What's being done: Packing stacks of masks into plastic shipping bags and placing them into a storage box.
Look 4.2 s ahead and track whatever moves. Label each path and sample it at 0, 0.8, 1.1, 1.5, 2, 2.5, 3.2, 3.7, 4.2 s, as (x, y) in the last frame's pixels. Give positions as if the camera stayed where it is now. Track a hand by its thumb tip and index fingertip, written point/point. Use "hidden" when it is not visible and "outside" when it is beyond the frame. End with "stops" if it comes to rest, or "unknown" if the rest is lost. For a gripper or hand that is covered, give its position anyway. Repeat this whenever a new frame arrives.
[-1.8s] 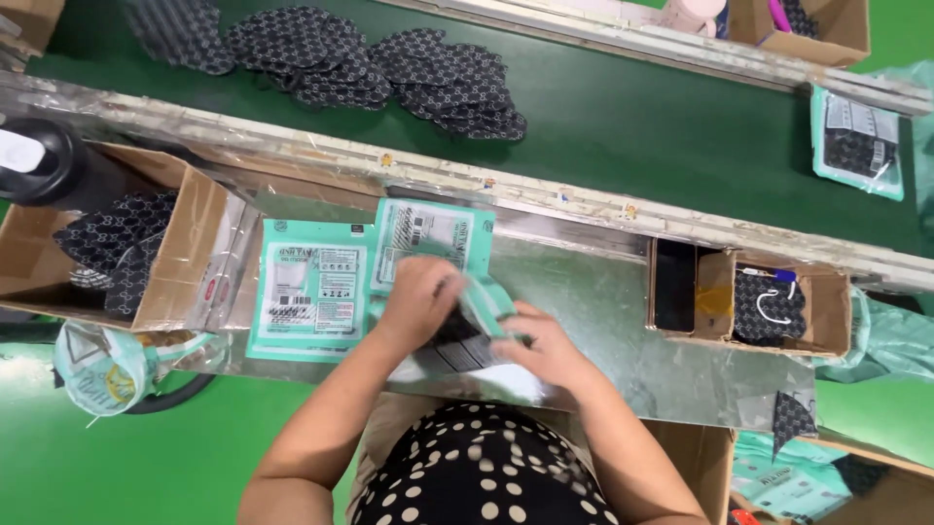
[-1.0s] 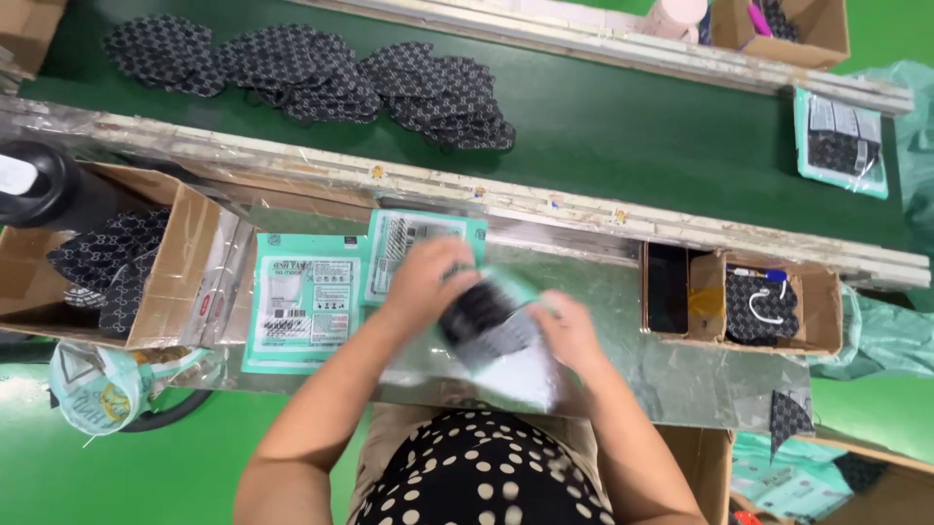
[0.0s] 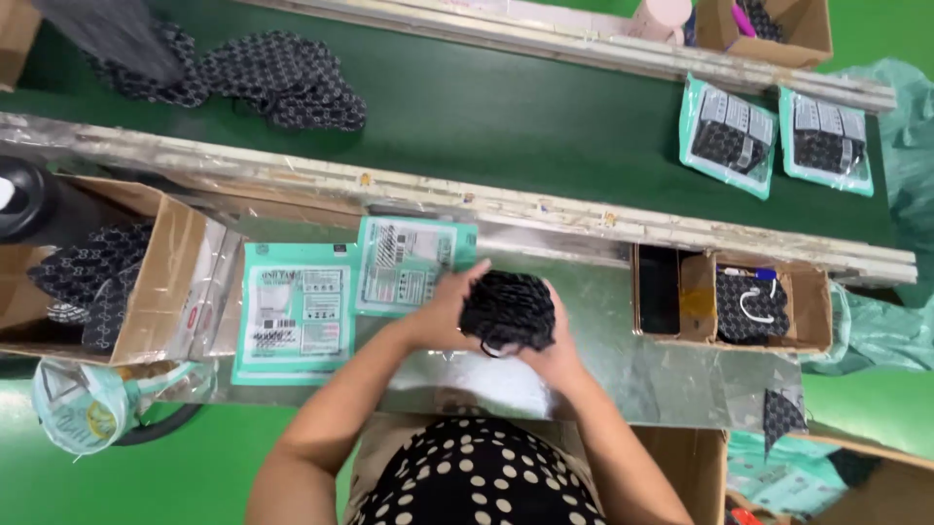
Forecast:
teal plastic mask bag: (413, 265) (418, 305) (443, 286) (452, 330) (469, 357) (484, 372) (499, 353) (802, 102) (802, 102)
stack of black patterned masks: (508, 309) (527, 315) (542, 303) (535, 319) (473, 348) (472, 371) (492, 349) (811, 114) (811, 114)
stack of black patterned masks: (285, 79) (285, 79) (285, 79) (285, 79) (285, 79) (285, 79) (285, 79) (300, 63) (493, 287)
left hand: (488, 358)/(490, 271) (446, 284)/(436, 275) (461, 319)/(471, 310) (483, 310)/(481, 290) (485, 308)/(485, 306) (491, 322)/(484, 314) (471, 287)/(465, 278) (323, 108)/(313, 87) (464, 320)/(453, 268)
right hand: (509, 347)/(541, 288) (524, 345)/(532, 330) (526, 332)/(526, 321) (511, 350)/(510, 336) (491, 364)/(485, 351) (504, 338)/(517, 310) (526, 323)/(540, 326) (558, 317)/(548, 314) (493, 324)/(495, 284)

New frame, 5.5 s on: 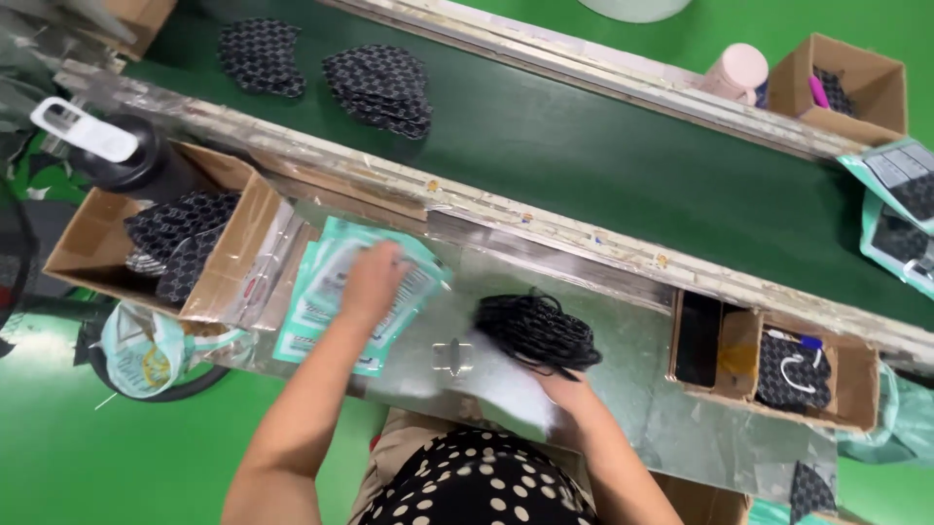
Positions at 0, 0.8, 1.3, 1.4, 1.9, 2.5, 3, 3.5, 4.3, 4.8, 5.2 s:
teal plastic mask bag: (382, 280) (479, 297) (490, 358) (499, 359) (505, 367) (498, 367) (843, 211) stops
teal plastic mask bag: hidden (398, 272) (398, 272) (398, 272) (398, 272) (398, 272) (398, 272) (398, 272) (398, 272) (380, 268) (425, 256)
stack of black patterned masks: (537, 331) (560, 325) (500, 350) (508, 370) (501, 370) (490, 368) (846, 222) stops
stack of black patterned masks: (379, 89) (379, 89) (379, 89) (379, 89) (379, 89) (379, 89) (401, 90) (522, 197) (523, 321) (527, 334) (533, 326)
left hand: (411, 268)/(399, 263) (503, 344)/(508, 326) (500, 317)/(499, 316) (532, 339)/(529, 332) (513, 342)/(512, 336) (504, 337)/(500, 332) (442, 153)/(409, 78) (497, 229)/(504, 216) (480, 320)/(498, 274) (392, 242)/(385, 226) (446, 288)/(451, 273)
right hand: (520, 358)/(518, 346) (514, 359)/(514, 349) (508, 370)/(505, 360) (496, 378)/(495, 366) (521, 350)/(521, 342) (521, 357)/(530, 357) (611, 333)/(602, 322) (560, 313)/(598, 282) (516, 350)/(544, 314) (526, 356)/(527, 334) (514, 355)/(516, 339)

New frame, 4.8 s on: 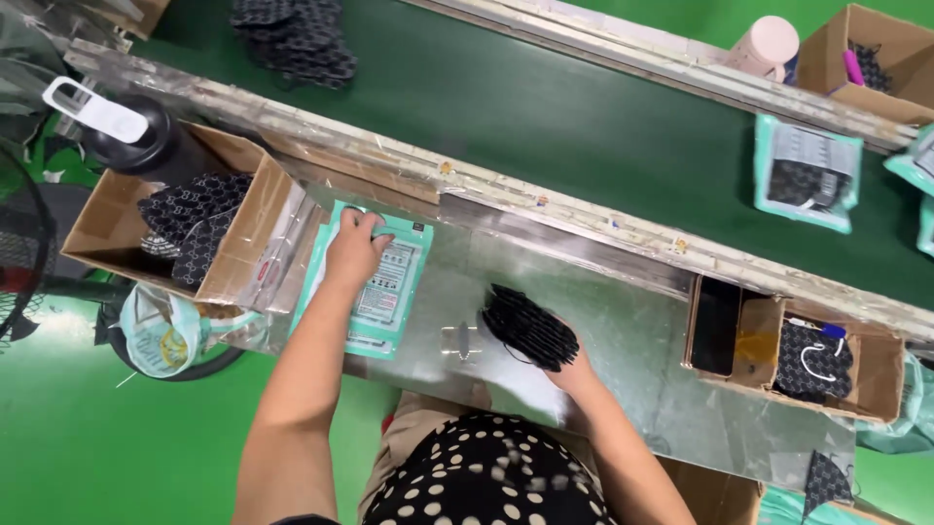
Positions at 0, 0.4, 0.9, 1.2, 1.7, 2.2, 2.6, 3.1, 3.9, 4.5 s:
teal plastic mask bag: (375, 271) (426, 259) (602, 312) (567, 314) (573, 309) (553, 324) (531, 333) (929, 168) stops
stack of black patterned masks: (530, 328) (535, 321) (546, 317) (517, 335) (512, 331) (518, 343) (511, 345) (792, 163) stops
stack of black patterned masks: (296, 38) (296, 38) (296, 38) (296, 38) (296, 38) (296, 38) (296, 38) (296, 38) (546, 316) (553, 319)
left hand: (388, 238)/(380, 221) (446, 282)/(450, 266) (492, 320)/(477, 279) (487, 315)/(486, 313) (476, 305)/(473, 301) (492, 338)/(498, 325) (480, 330)/(486, 322) (424, 147)/(388, 87) (504, 337)/(517, 295) (457, 271)/(470, 259)
right hand: (530, 346)/(530, 324) (518, 345)/(520, 329) (512, 344)/(510, 329) (498, 373)/(499, 353) (518, 357)/(515, 337) (509, 344)/(505, 331) (509, 341)/(511, 333) (570, 314)/(576, 300) (544, 322)/(544, 289) (540, 348)/(539, 329)

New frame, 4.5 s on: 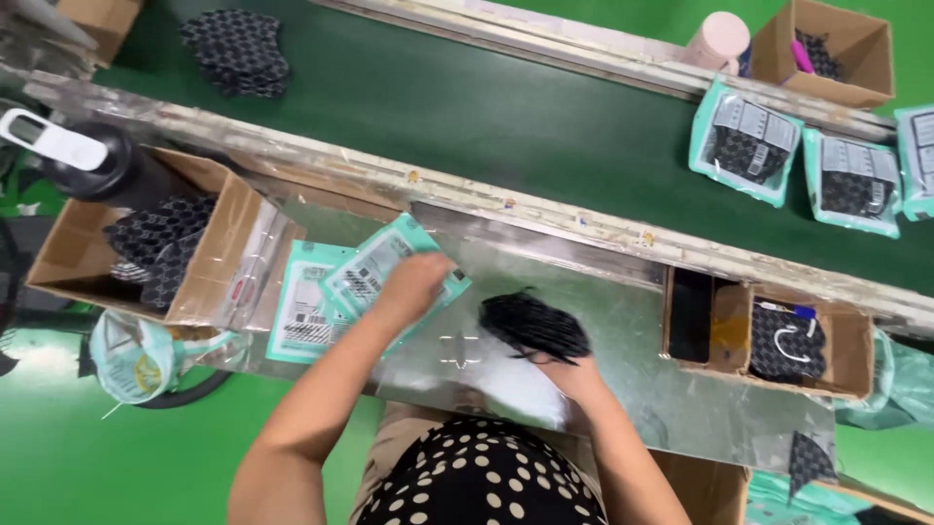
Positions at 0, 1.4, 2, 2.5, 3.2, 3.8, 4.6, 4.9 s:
teal plastic mask bag: (391, 274) (474, 369) (483, 364) (480, 372) (709, 143) stops
stack of black patterned masks: (536, 325) (510, 337) (479, 366) (480, 372) (704, 152) stops
stack of black patterned masks: (235, 52) (235, 52) (235, 52) (235, 52) (235, 52) (520, 235) (519, 325) (532, 315)
left hand: (441, 281)/(454, 268) (493, 310)/(495, 313) (505, 327)/(495, 323) (497, 333)/(496, 323) (412, 135)/(357, 60) (485, 280)/(505, 267) (428, 302)/(443, 283) (366, 267)/(353, 263)
right hand: (528, 354)/(527, 335) (505, 368)/(501, 361) (518, 338)/(524, 301) (512, 331)/(512, 323) (546, 319)/(551, 312) (533, 307)/(558, 267) (515, 327)/(509, 308) (512, 329)/(515, 313)

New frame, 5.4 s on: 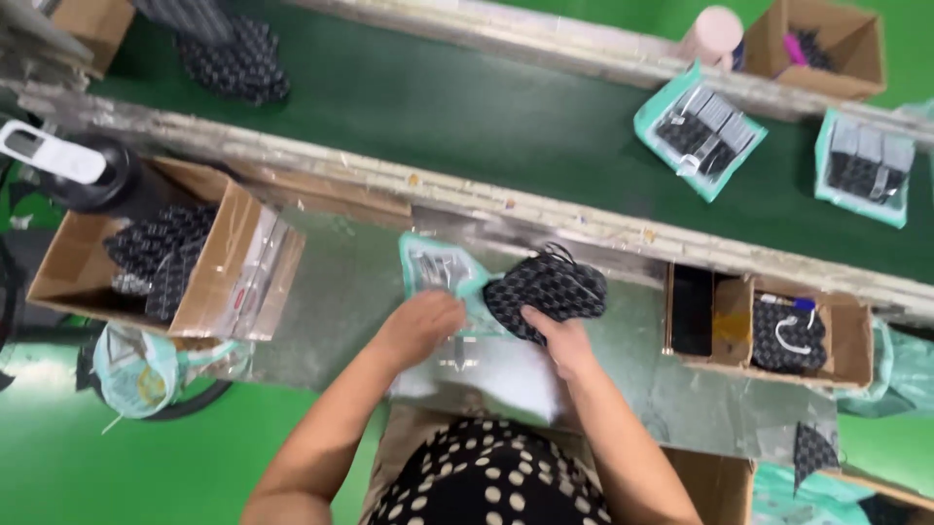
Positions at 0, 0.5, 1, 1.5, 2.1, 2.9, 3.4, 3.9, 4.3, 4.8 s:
teal plastic mask bag: (445, 280) (464, 342) (481, 326) (492, 366) (497, 359) (781, 139) stops
stack of black patterned masks: (544, 295) (510, 340) (472, 334) (483, 372) (481, 355) (779, 149) stops
bundle of empty teal bags: hidden hidden (824, 522) (824, 522) (824, 522) (824, 522) (833, 508) outside (930, 485) (568, 361)
left hand: (450, 327)/(464, 311) (485, 322)/(479, 318) (461, 299)/(461, 299) (496, 343)/(495, 335) (480, 321)/(483, 316) (520, 339)/(522, 322) unknown
right hand: (519, 320)/(520, 307) (509, 366)/(500, 347) (507, 361)/(501, 346) (508, 347)/(504, 335) (539, 351)/(547, 346) outside outside/(857, 510) outside outside (600, 414)/(593, 380)

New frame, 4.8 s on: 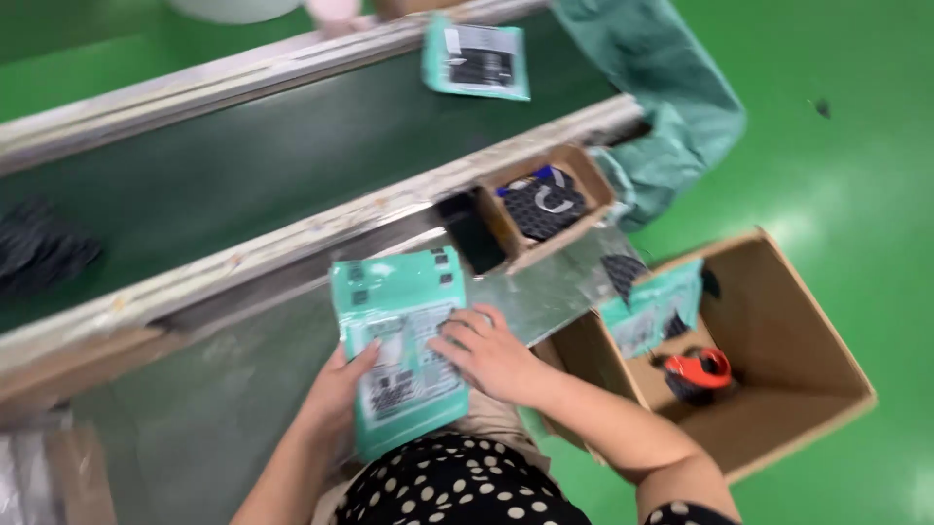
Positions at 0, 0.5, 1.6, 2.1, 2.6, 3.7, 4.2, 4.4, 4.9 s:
bundle of empty teal bags: (401, 347) (234, 414) (196, 425) (196, 425) hidden hidden hidden hidden hidden
bundle of empty teal bags: (654, 309) (654, 309) (654, 309) (654, 309) (654, 309) (631, 301) (635, 316) stops
left hand: (377, 346)/(384, 329) (200, 444)/(209, 418) outside (441, 378)/(428, 345) (417, 361)/(408, 328) stops
right hand: (456, 371)/(430, 348) (453, 401)/(453, 395) (434, 366)/(413, 333) (668, 308)/(671, 301) (615, 333)/(607, 311) (614, 335)/(613, 323) (642, 323)/(638, 316) (649, 328)/(638, 297) (642, 313)/(633, 301)

